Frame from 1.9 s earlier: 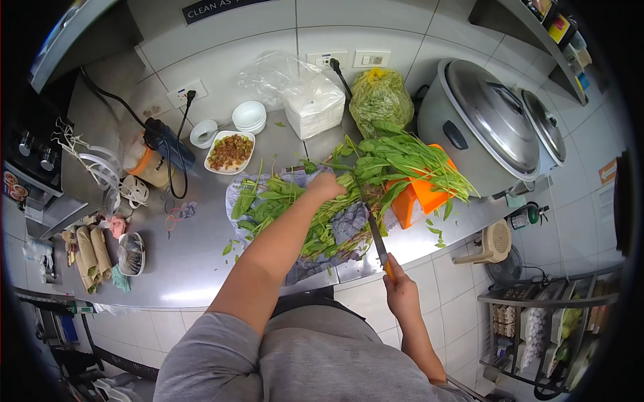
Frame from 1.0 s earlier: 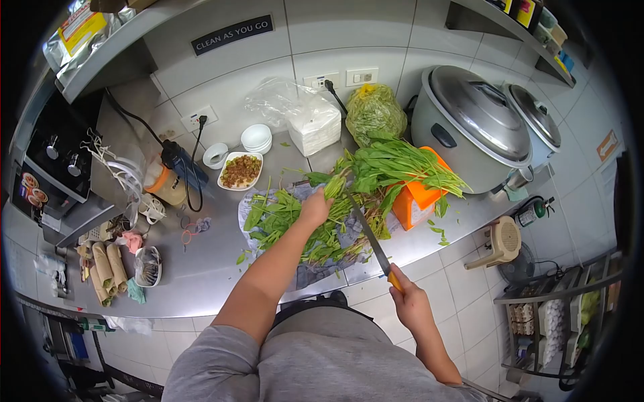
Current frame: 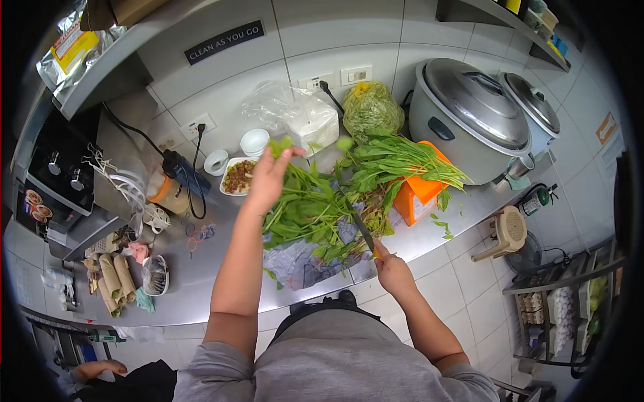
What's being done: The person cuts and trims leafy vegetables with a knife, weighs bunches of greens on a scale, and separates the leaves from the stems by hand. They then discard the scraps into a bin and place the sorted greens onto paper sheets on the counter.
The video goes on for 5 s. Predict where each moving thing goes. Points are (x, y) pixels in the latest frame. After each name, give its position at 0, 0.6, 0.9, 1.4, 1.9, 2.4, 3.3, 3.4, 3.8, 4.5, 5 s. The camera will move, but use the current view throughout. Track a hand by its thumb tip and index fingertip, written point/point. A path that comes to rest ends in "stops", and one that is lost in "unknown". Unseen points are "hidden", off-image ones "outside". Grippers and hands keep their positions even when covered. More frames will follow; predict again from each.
knife with orange handle: (365, 233) (370, 230) (370, 231) (393, 252) (382, 237) (378, 245) (391, 233) (392, 234) (414, 243) (380, 237) (392, 237)
bunch of leafy greens: (300, 186) (277, 165) (327, 146) (412, 155) stops
long green stalk with leaves: hidden hidden hidden hidden hidden (259, 214) (332, 180) (383, 151) (422, 148) hidden hidden
thin leafy sprig: hidden hidden hidden hidden hidden hidden hidden hidden hidden (276, 222) (406, 148)
left hand: (289, 151)/(295, 150) (263, 122)/(271, 119) (375, 102)/(366, 99) (459, 173)/(461, 163) (340, 154)/(336, 124) (278, 220)/(273, 208) (325, 195)/(323, 190) (369, 163)/(366, 157) (378, 160)/(379, 145) (280, 219)/(278, 218) (380, 153)/(382, 151)
right hand: (377, 262)/(378, 240) (383, 263)/(383, 239) (384, 266)/(383, 241) (394, 269)/(393, 246) (397, 272)/(395, 248) (387, 275)/(394, 254) (410, 265)/(410, 241) (410, 267)/(410, 243) (427, 277)/(430, 254) (398, 266)/(396, 242) (408, 267)/(409, 243)

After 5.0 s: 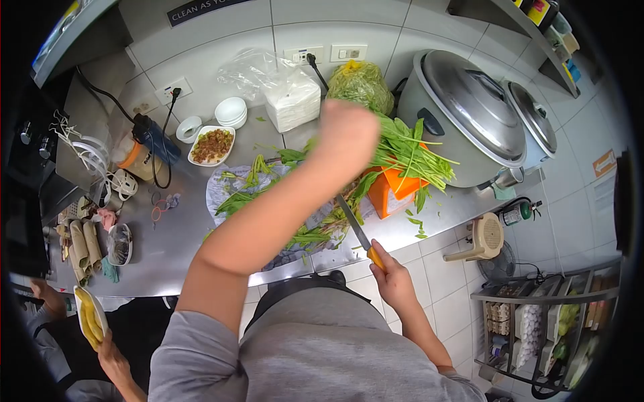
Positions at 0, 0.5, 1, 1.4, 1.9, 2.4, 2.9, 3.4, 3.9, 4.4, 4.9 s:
knife with orange handle: (358, 231) (371, 235) (345, 232) (352, 231) (370, 234) (348, 228) (360, 230) (372, 231) (377, 241) (360, 231) (340, 222)
thin leafy sprig: (387, 136) (404, 138) hidden hidden hidden hidden hidden hidden hidden hidden hidden
thin leafy sprig: hidden hidden (293, 184) (292, 160) (334, 149) hidden hidden hidden hidden hidden hidden
small leafy sprig: hidden hidden hidden hidden hidden (271, 222) (378, 124) (397, 56) (444, 140) hidden hidden
left hand: (356, 138)/(358, 135) (283, 157)/(279, 146) (293, 191)/(294, 191) (275, 124)/(275, 124) (331, 124)/(325, 116) (277, 228)/(276, 226) (370, 126)/(368, 119) (384, 89)/(389, 78) (449, 153)/(419, 144) (245, 205)/(229, 189) (256, 215)/(251, 197)
right hand: (372, 266)/(376, 241) (384, 273)/(389, 249) (361, 268)/(361, 244) (368, 271)/(371, 247) (385, 273)/(390, 251) (365, 264)/(366, 238) (374, 269)/(378, 244) (384, 271)/(391, 247) (401, 271)/(400, 249) (390, 262)/(388, 239) (359, 254)/(357, 231)

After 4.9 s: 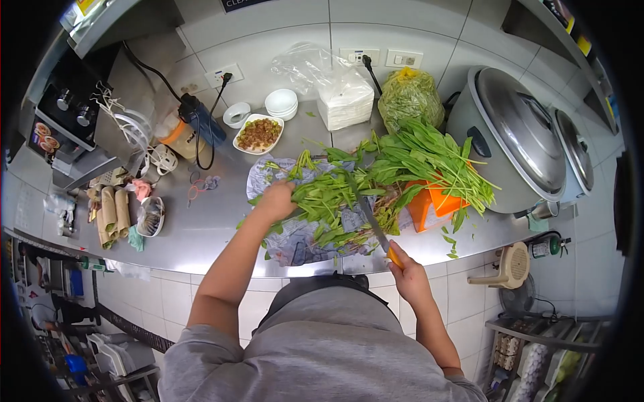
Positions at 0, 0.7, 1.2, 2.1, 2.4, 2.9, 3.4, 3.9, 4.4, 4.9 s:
knife with orange handle: (377, 229) (387, 239) (369, 230) (397, 218) (400, 224) (400, 214) stops
bunch of leafy greens: (317, 196) (300, 204) (304, 208) (316, 201) (321, 196) (320, 190) (317, 170) (329, 164) (446, 137) (445, 159)
left hand: (295, 209)/(293, 191) (339, 203)/(333, 183) (341, 206)/(339, 191) (317, 212)/(316, 200) (336, 201)/(335, 187) (327, 191)/(324, 178) (306, 214)/(292, 170) (260, 212)/(262, 193) (277, 210)/(279, 189) (300, 215)/(304, 195)
right hand: (391, 265)/(393, 242) (396, 279)/(403, 254) (378, 264)/(381, 240) (399, 250)/(402, 225) (396, 235)/(399, 211) (345, 204)/(356, 182) (327, 143)/(330, 136) (349, 125)/(352, 117) (514, 154)/(514, 149) (498, 186)/(510, 181)

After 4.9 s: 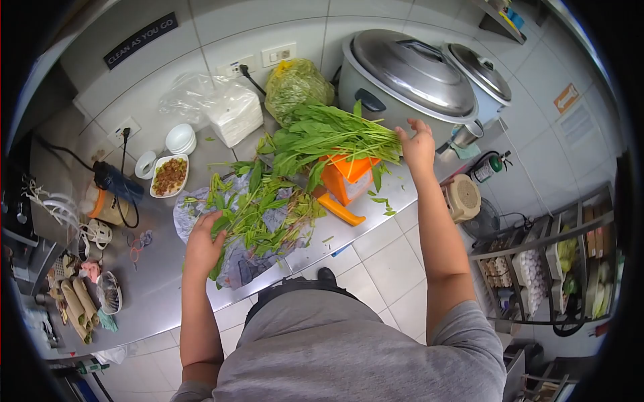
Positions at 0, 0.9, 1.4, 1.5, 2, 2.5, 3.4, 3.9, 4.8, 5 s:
knife with orange handle: (320, 196) (301, 191) (190, 271) (176, 270) (157, 280) (151, 279) stops
crumpled printed paper sheet: (241, 229) (233, 229) (226, 229) stops
small bunch of leafy stems: hidden hidden hidden hidden hidden (236, 176) (289, 149) (268, 208) (245, 209) (295, 143)
left hand: (223, 233)/(220, 214) (222, 286)/(217, 279) (193, 304)/(195, 300) (185, 299)/(183, 293) (160, 311)/(151, 303) (161, 292)/(153, 277) (226, 194)/(230, 180) (265, 218)/(267, 220) (214, 204)/(235, 193) (224, 160)/(222, 144)
right hand: (400, 130)/(411, 121) (321, 224)/(316, 203) (223, 294)/(206, 277) (199, 301)/(186, 283) (207, 298)/(200, 286) (216, 183)/(218, 170) (299, 162)/(301, 139) (277, 218)/(264, 204) (235, 225)/(229, 212) (314, 129)/(312, 124)

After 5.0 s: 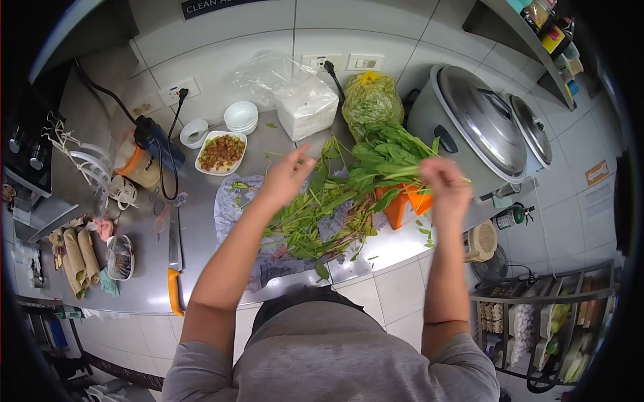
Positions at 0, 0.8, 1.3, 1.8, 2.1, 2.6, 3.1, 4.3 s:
small bunch of leafy stems: (397, 173) (408, 157) hidden hidden hidden hidden hidden hidden
broad green leaf: hidden (324, 158) (408, 115) hidden hidden hidden hidden hidden
light green leafy sprig: hidden hidden (291, 209) (257, 206) (260, 192) (250, 193) (266, 192) hidden
left hand: (310, 162)/(308, 143) (338, 180)/(340, 174) (302, 220)/(298, 206) (268, 211)/(268, 215) (274, 195)/(277, 199) (258, 192)/(261, 196) (281, 204)/(275, 194) (327, 283)/(334, 271)
right hand: (423, 168)/(425, 163) (347, 180)/(346, 166) (353, 221)/(341, 211) (385, 185)/(380, 177) (415, 170)/(422, 148) (321, 220)/(324, 211) (430, 171)/(429, 163) (422, 240)/(428, 228)

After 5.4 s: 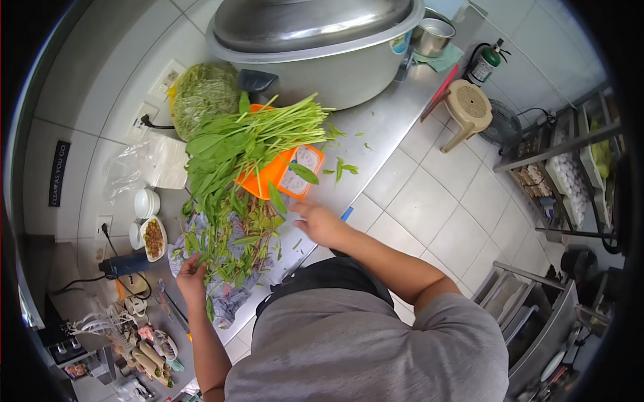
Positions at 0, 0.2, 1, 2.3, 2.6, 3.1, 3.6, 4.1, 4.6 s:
long green stalk with leaves: hidden hidden hidden (199, 306) (199, 306) (199, 305) (196, 309) (167, 293) (90, 276)
broad green leaf: hidden hidden hidden (187, 246) (187, 246) (187, 246) (185, 271) (139, 250) (170, 113)
left hand: (205, 265)/(198, 255) (206, 273)/(191, 255) (225, 281)/(217, 268) (233, 284)/(228, 278) (205, 281)/(203, 278) (186, 307)/(184, 306) (191, 320)/(189, 319) (168, 304)/(166, 302) (95, 282)/(90, 275)
right hand: (308, 219)/(299, 211) (329, 187)/(332, 161) (335, 164)/(328, 156) (245, 260)/(241, 257) (227, 261)/(226, 259) (213, 261)/(209, 260) (179, 268)/(176, 267) (124, 257)/(119, 260) (138, 125)/(118, 131)

